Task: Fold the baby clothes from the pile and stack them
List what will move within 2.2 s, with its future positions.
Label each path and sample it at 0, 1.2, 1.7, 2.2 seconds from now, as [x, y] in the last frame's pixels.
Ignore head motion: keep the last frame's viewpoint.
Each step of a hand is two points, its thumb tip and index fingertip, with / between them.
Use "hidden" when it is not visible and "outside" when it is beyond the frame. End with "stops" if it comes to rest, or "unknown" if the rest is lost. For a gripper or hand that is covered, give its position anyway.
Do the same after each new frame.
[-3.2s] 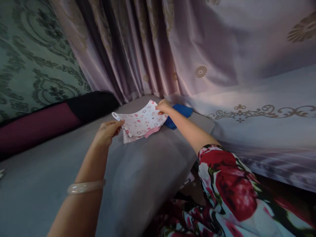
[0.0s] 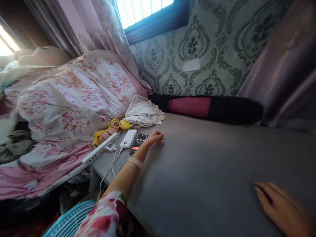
white long-sleeved baby shirt: [140, 107] [143, 106] [163, 109] [196, 129]
left hand: [164, 136]/[164, 138] [147, 109]/[147, 111] [161, 100]/[161, 98] [190, 120]/[191, 115]
right hand: [246, 186]/[239, 181] [206, 164]/[202, 163] [205, 164]/[202, 163] [206, 160]/[201, 159]

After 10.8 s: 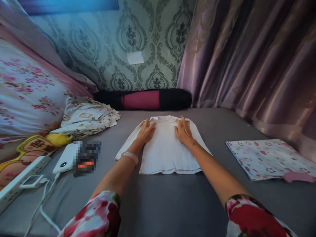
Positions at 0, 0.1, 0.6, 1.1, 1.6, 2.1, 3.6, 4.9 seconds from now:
white long-sleeved baby shirt: [165, 146] [165, 146] [166, 145] [166, 145] [166, 145] [166, 145] [168, 141] [168, 141]
left hand: [154, 129]/[155, 123] [155, 128]/[155, 123] [157, 124]/[157, 120] [157, 122]/[155, 119] [163, 125]/[160, 121] [164, 126]/[161, 121] [180, 126]/[184, 123] [188, 130]/[183, 123]
right hand: [176, 127]/[176, 121] [176, 127]/[175, 123] [174, 125]/[175, 120] [172, 123]/[174, 119] [172, 123]/[173, 120] [171, 124]/[172, 120] [210, 135]/[211, 136] [189, 120]/[187, 121]

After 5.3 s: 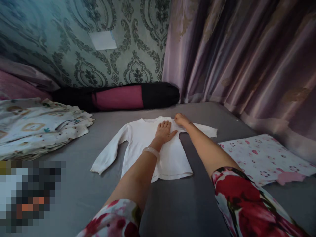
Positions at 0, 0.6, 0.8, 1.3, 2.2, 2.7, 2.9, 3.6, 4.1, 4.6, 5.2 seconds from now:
left hand: [177, 131]/[171, 123] [176, 131]/[171, 124] [176, 131]/[170, 125] [167, 141]/[166, 136] [125, 173]/[120, 176] [125, 175]/[122, 170] [121, 176]/[119, 162] [126, 160]/[122, 156] [127, 149]/[127, 143] [117, 149]/[119, 147] [105, 159]/[100, 158]
right hand: [175, 119]/[174, 120] [178, 126]/[177, 123] [186, 127]/[186, 124] [193, 129]/[195, 124] [184, 163]/[187, 165] [184, 163]/[184, 153] [187, 165]/[183, 157] [183, 150]/[181, 149] [178, 141]/[176, 136] [180, 138]/[178, 135] [135, 131]/[132, 129]

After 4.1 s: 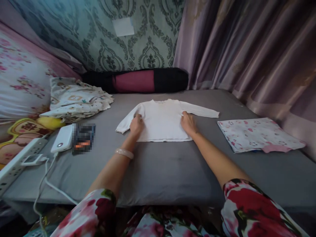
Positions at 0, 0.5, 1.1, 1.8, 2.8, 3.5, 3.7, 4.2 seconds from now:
left hand: [141, 120]/[141, 116] [135, 117]/[136, 118] [125, 126]/[121, 126] [111, 102]/[109, 102] [124, 109]/[120, 104] unknown
right hand: [183, 117]/[182, 115] [185, 115]/[184, 114] [148, 109]/[145, 108] [144, 108]/[142, 107] [139, 109]/[142, 105] [187, 113]/[186, 115] [187, 115]/[188, 119] [183, 117]/[184, 118]

